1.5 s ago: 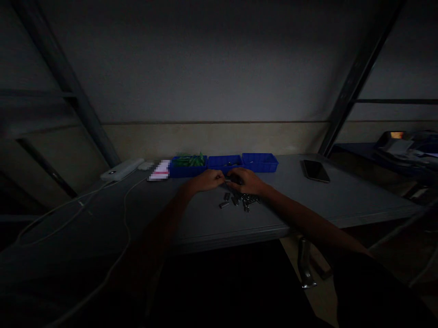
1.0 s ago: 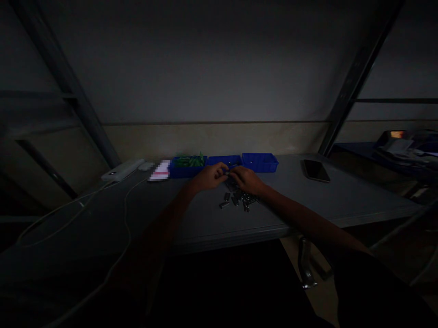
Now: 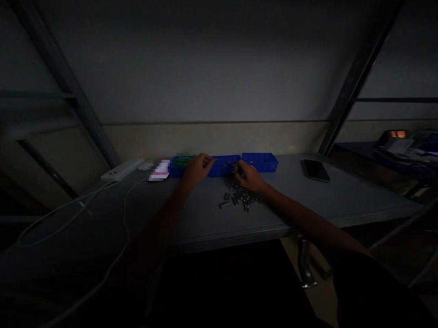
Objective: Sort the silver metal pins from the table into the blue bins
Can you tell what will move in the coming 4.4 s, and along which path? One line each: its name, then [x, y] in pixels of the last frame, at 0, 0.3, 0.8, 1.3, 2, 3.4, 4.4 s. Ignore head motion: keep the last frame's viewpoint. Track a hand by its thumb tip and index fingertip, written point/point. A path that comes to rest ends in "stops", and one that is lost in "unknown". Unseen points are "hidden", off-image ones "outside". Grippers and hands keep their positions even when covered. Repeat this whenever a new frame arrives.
silver metal pin: hidden hidden hidden hidden [225, 176] [229, 170] [230, 168]
left hand: [215, 161]/[212, 161] [211, 161]/[208, 161] [215, 163]/[211, 164] [217, 165]/[218, 167] [225, 172]/[228, 174] [227, 171]/[231, 169] [228, 172]/[230, 168]
right hand: [234, 173]/[235, 172] [236, 174]/[236, 175] [230, 196]/[222, 194] [226, 197]/[226, 196] [224, 188]/[227, 187] [230, 174]/[232, 174] [231, 171]/[233, 176]

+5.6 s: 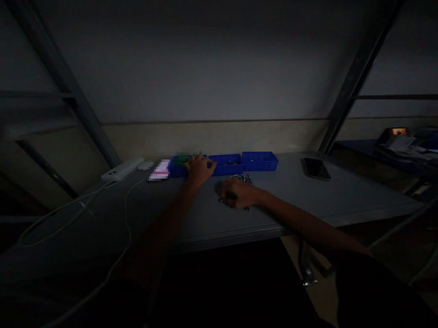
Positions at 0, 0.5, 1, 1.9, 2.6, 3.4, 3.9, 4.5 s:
silver metal pin: [222, 200] [232, 169] [232, 172] [230, 167] hidden hidden hidden hidden
left hand: [216, 163]/[213, 165] [228, 174]/[232, 169] [231, 175]/[231, 173] [229, 172]/[231, 167] [213, 159]/[211, 161] [236, 197]/[238, 195] [226, 180]/[229, 174] [226, 172]/[228, 167]
right hand: [226, 201]/[224, 202] [235, 169]/[234, 168] [234, 168]/[234, 171] [234, 169]/[233, 172] [230, 175]/[231, 169] [237, 166]/[237, 169] [233, 172]/[232, 174] [231, 174]/[231, 172]

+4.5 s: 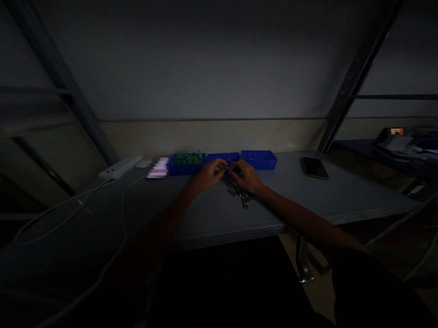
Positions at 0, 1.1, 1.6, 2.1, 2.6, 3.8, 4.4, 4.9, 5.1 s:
silver metal pin: hidden hidden hidden hidden [231, 189] [223, 166] [223, 165] [235, 161] hidden
left hand: [225, 171]/[227, 166] [226, 170]/[226, 174] [226, 170]/[225, 172] [227, 192]/[231, 191] [229, 194]/[228, 192] [219, 171]/[221, 167] [222, 169]/[222, 168] [223, 182]/[227, 179] [223, 186]/[224, 186]
right hand: [229, 173]/[230, 171] [227, 176]/[229, 175] [227, 175]/[228, 172] [234, 162]/[236, 162] [227, 159]/[231, 162] [223, 168]/[223, 172] [224, 166]/[225, 169] [233, 162]/[233, 162] [240, 160]/[239, 159]

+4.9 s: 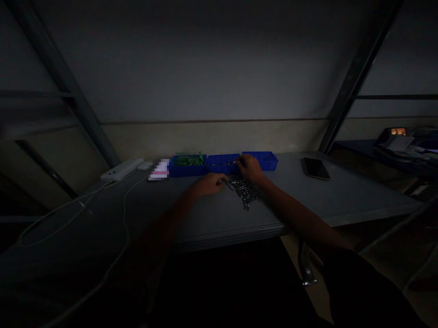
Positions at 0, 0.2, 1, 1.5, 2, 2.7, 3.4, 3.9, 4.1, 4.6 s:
silver metal pin: hidden [228, 185] [228, 185] [223, 173] [222, 168] [223, 164] hidden hidden hidden hidden
silver metal pin: hidden hidden hidden hidden hidden hidden hidden hidden [229, 175] [226, 165]
left hand: [225, 183]/[228, 180] [225, 187]/[225, 187] [224, 186]/[225, 187] [220, 173]/[220, 175] [217, 169]/[218, 171] [219, 165]/[219, 168] [229, 178]/[229, 176] [233, 184]/[232, 182] [227, 174]/[228, 174] [223, 167]/[224, 166]
right hand: [235, 163]/[235, 163] [242, 161]/[240, 160] [242, 160]/[238, 158] [235, 163]/[233, 160] [228, 171]/[226, 169] [228, 166]/[227, 166] [248, 152]/[248, 156] [240, 158]/[241, 160] [231, 164]/[232, 165] [230, 165]/[231, 169]

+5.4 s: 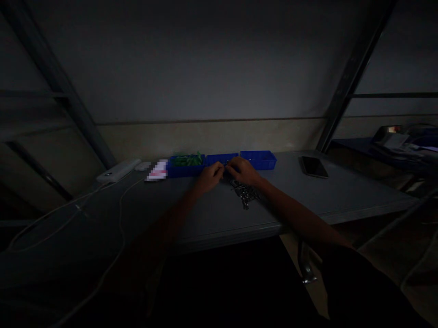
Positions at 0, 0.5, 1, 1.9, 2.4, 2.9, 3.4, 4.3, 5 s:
silver metal pin: [225, 168] [223, 166] [245, 151] hidden hidden hidden hidden hidden hidden
left hand: [224, 169]/[223, 174] [222, 167]/[223, 175] [229, 183]/[231, 182] [218, 175]/[219, 176] [220, 168]/[220, 173] [222, 169]/[224, 172] [229, 177]/[231, 177] [229, 181]/[226, 180] [221, 166]/[221, 175]
right hand: [226, 167]/[227, 171] [224, 168]/[226, 172] [249, 149]/[248, 153] [235, 161]/[236, 159] [227, 169]/[227, 170] [227, 167]/[228, 170] [249, 152]/[251, 159] [229, 169]/[228, 166] [224, 174]/[224, 172]

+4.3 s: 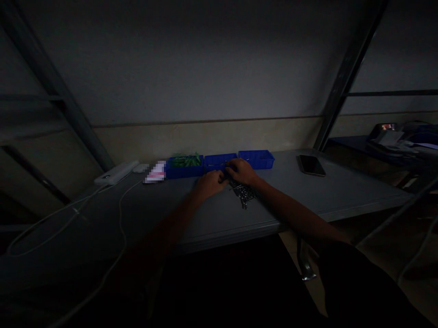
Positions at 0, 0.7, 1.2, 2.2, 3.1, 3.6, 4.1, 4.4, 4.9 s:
silver metal pin: hidden hidden hidden hidden [228, 171] [226, 169] [224, 167] [221, 167] [218, 161]
left hand: [228, 181]/[225, 181] [220, 166]/[220, 175] [221, 167]/[222, 167] [214, 161]/[212, 162] [223, 172]/[227, 165] [223, 168]/[222, 170] [221, 167]/[221, 169] [220, 167]/[220, 171] [217, 162]/[217, 163]
right hand: [227, 169]/[226, 166] [223, 174]/[223, 172] [223, 166]/[223, 173] [228, 178]/[228, 178] [230, 173]/[228, 167] [226, 174]/[225, 168] [226, 169]/[225, 167] [225, 168]/[223, 167] [227, 161]/[226, 163]

